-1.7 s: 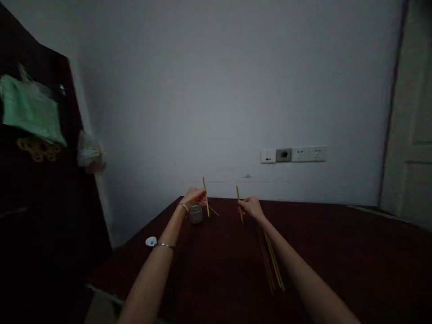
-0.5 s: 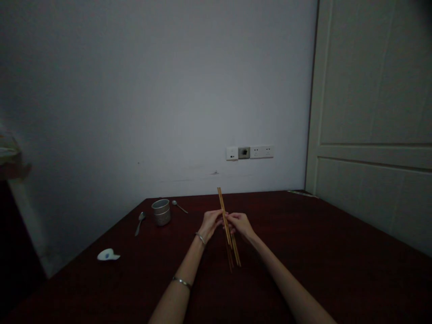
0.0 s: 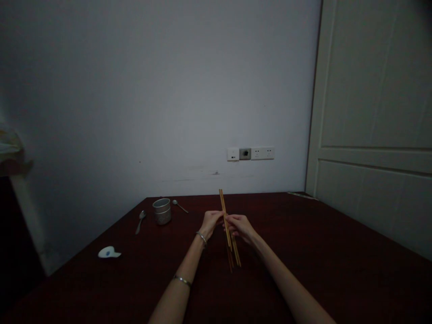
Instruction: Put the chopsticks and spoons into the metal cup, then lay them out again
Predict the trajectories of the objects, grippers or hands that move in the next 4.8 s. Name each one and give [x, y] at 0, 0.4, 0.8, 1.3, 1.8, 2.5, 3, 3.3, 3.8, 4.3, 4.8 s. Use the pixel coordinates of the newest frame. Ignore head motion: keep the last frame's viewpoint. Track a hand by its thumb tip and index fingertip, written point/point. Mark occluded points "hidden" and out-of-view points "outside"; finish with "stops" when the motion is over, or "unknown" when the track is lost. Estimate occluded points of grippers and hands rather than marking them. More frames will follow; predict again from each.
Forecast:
wooden chopstick: [225, 218] [226, 219] [224, 221] [223, 224] [225, 225] [228, 229] [244, 237] stops
wooden chopstick: [226, 218] [228, 219] [226, 221] [225, 224] [227, 225] [230, 229] [246, 238] stops
right hand: [225, 216]/[224, 220] [226, 217]/[225, 222] [224, 220]/[223, 225] [223, 223]/[223, 228] [222, 219]/[227, 222] [227, 223]/[230, 222] [241, 232]/[244, 227] [239, 235]/[242, 227] [238, 233]/[241, 225] [237, 234]/[241, 226] [237, 230]/[241, 224]

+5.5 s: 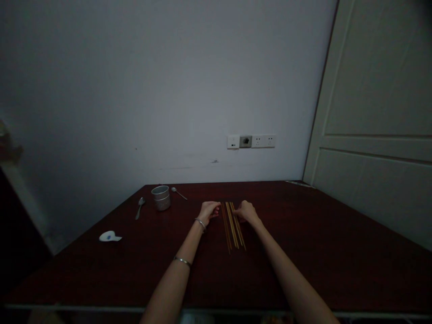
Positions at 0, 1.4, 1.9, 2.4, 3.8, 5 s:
long thin metal spoon: [180, 193] [180, 193] [184, 193] [184, 195] [221, 188] [222, 179]
right hand: [235, 212]/[239, 211] [245, 201]/[246, 208] [244, 201]/[246, 208] [244, 201]/[246, 208] [239, 193]/[238, 196] [232, 185]/[232, 190]

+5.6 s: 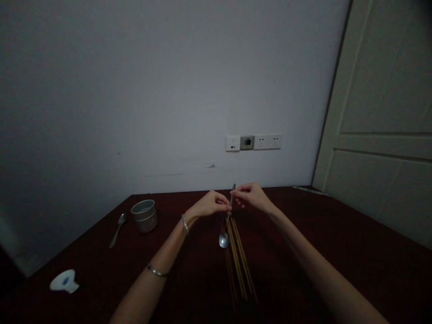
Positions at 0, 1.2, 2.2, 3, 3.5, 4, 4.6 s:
long thin metal spoon: [228, 215] [226, 210] [247, 235] [247, 240] [246, 241] [246, 241] [246, 246]
left hand: [231, 209]/[231, 212] [225, 200]/[226, 204] [215, 203]/[216, 210] [216, 205]/[215, 213] [215, 207]/[215, 216] [215, 210]/[215, 218] [214, 212]/[216, 219]
right hand: [231, 192]/[234, 198] [225, 211]/[228, 217] [250, 240]/[253, 243] [250, 244]/[250, 244] [250, 244]/[250, 244] [249, 246]/[250, 245] [246, 220]/[252, 229]

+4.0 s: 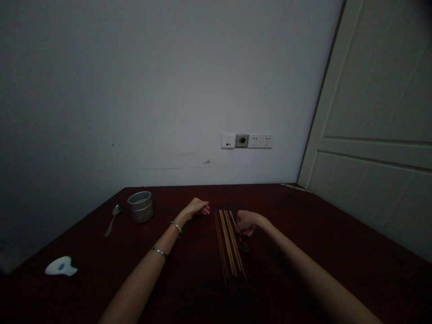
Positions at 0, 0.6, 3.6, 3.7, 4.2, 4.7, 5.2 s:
shorter metal spoon: [113, 220] [113, 220] [107, 209] [109, 199] [176, 172] [226, 191] [227, 191]
left hand: [210, 202]/[209, 210] [209, 204]/[210, 211] [115, 208]/[108, 211] [114, 199]/[108, 202] [178, 169]/[176, 172] [228, 189]/[227, 191] [229, 189]/[228, 191]
right hand: [240, 234]/[241, 233] [238, 211]/[243, 219] [251, 218]/[248, 214] [250, 218]/[248, 214] [238, 208]/[234, 202] [227, 207]/[224, 203] [222, 207]/[221, 209]

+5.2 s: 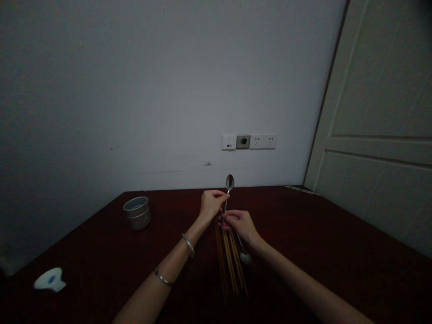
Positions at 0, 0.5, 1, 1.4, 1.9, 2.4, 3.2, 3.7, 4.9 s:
shorter metal spoon: [227, 196] [226, 193] [227, 206] [223, 200] [229, 201] [232, 204] [244, 228] [242, 230] [244, 232]
left hand: [229, 194]/[228, 197] [231, 203]/[234, 199] [228, 207]/[227, 209] [228, 196]/[228, 198] [229, 194]/[229, 194] [229, 195]/[230, 198] [212, 202]/[212, 205] [209, 202]/[209, 207] [208, 203]/[209, 208]
right hand: [221, 215]/[221, 217] [234, 213]/[232, 215] [234, 212]/[236, 219] [242, 192]/[238, 197] [229, 202]/[226, 202] [231, 205]/[231, 206] [246, 232]/[246, 232] [243, 232]/[245, 226] [243, 234]/[246, 232]

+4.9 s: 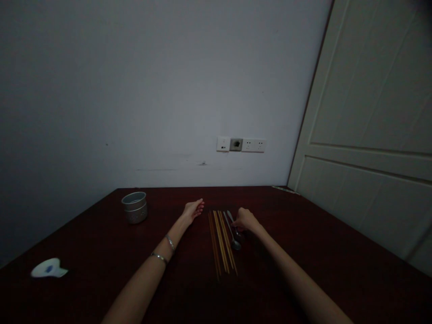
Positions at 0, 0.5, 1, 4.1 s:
white ceramic soup spoon: [49, 269] [49, 269] [49, 269] [135, 236]
left hand: [203, 199]/[204, 204] [203, 200]/[203, 205] [203, 203]/[203, 206] [123, 258]/[120, 267]
right hand: [234, 227]/[237, 224] [234, 220]/[238, 223] [252, 215]/[253, 214] [252, 216]/[248, 213]

